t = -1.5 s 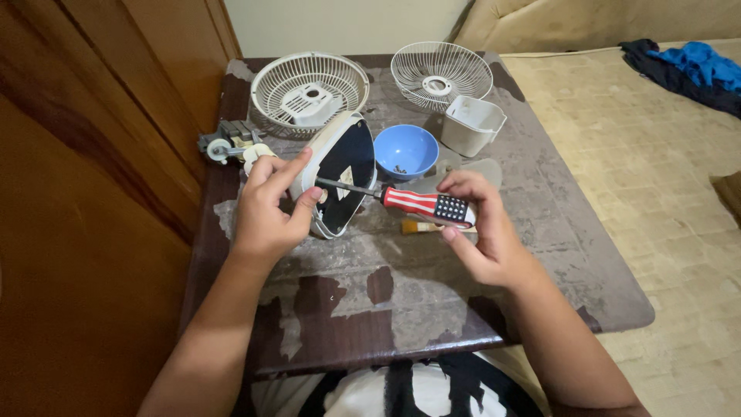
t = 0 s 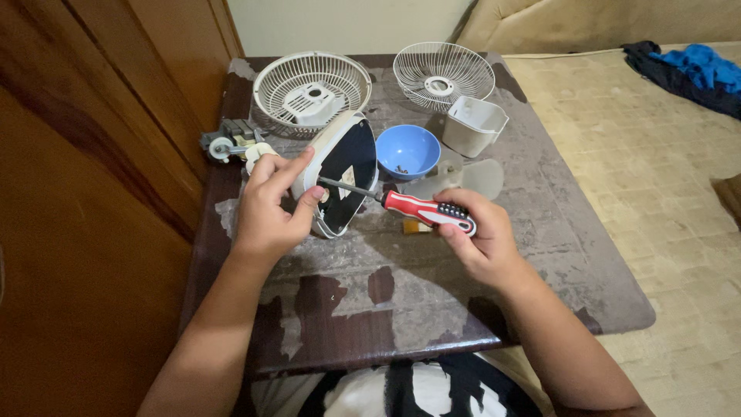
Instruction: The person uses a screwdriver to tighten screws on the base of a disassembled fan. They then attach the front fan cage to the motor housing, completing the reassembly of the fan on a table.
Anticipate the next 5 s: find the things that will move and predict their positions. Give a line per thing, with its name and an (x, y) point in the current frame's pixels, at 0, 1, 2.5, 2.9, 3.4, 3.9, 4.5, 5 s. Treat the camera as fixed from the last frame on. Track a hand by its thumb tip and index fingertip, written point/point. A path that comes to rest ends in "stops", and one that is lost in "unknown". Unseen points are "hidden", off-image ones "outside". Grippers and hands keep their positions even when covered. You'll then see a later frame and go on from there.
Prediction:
flag-pattern screwdriver: (405, 204) (404, 209) (401, 213) (425, 197) (432, 203) stops
fan base with motor: (324, 174) (326, 173) (325, 173) (326, 172) (323, 175) (314, 176) (309, 178) (308, 177)
left hand: (322, 191)/(311, 148) (322, 190)/(311, 148) (319, 190)/(309, 149) (322, 191)/(311, 149) (316, 185)/(302, 147) (273, 164)/(287, 159) (258, 166)/(263, 201) (261, 157)/(290, 160)
right hand: (438, 223)/(437, 196) (437, 232)/(440, 204) (437, 236)/(434, 216) (473, 195)/(461, 189) (465, 205)/(459, 196) (460, 217)/(456, 197) (463, 222)/(459, 206) (471, 215)/(455, 193)

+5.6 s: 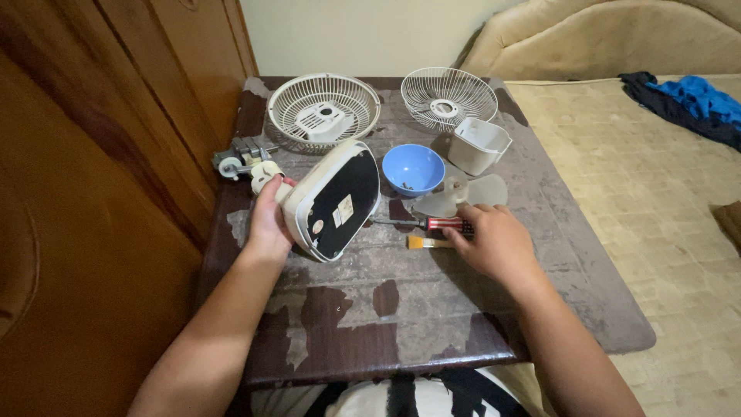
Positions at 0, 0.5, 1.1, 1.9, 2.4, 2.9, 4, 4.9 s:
fan base with motor: (317, 199) (312, 229) (318, 253) (311, 226) (301, 219) (295, 206) (293, 208) (336, 200)
white plastic fan cage: (323, 111) (323, 111) (323, 111) (323, 111) (323, 111) (323, 111) (335, 82) (387, 13)
left hand: (276, 177)/(286, 184) (280, 182)/(279, 175) (307, 195)/(309, 179) (332, 165)/(342, 152) (302, 172)/(337, 164) (294, 150)/(291, 130) (288, 159)/(296, 152) (284, 154)/(262, 127)
right hand: (447, 231)/(457, 216) (447, 235)/(460, 216) (400, 287)/(386, 244) (370, 297)/(347, 270) (322, 307)/(294, 277) (310, 287)/(284, 257) (374, 103)/(378, 103) (469, 74)/(462, 33)

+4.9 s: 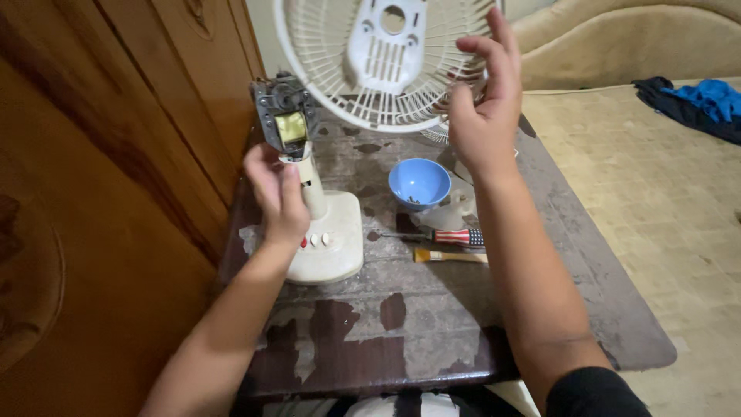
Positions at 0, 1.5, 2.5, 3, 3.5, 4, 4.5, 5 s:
white plastic fan cage: (388, 35) (255, 68) (307, 95) (320, 100) (314, 106) (379, 139) (395, 162) (389, 174)
blue bowl: (419, 184) (419, 184) (526, 200) (543, 212) (543, 207) (531, 224) (509, 244) (463, 259)
left hand: (292, 169)/(270, 143) (293, 163)/(285, 141) (314, 184)/(297, 168) (321, 185)/(302, 161) (321, 179)/(303, 159) (389, 226)/(386, 208) (390, 214)/(394, 216) (413, 250)/(411, 246)
right hand: (468, 89)/(460, 52) (415, 191)/(425, 127) (526, 240)/(512, 161) (531, 256)/(531, 177) (528, 246)/(538, 183) (523, 269)/(518, 196) (510, 300)/(497, 212) (453, 310)/(464, 236)

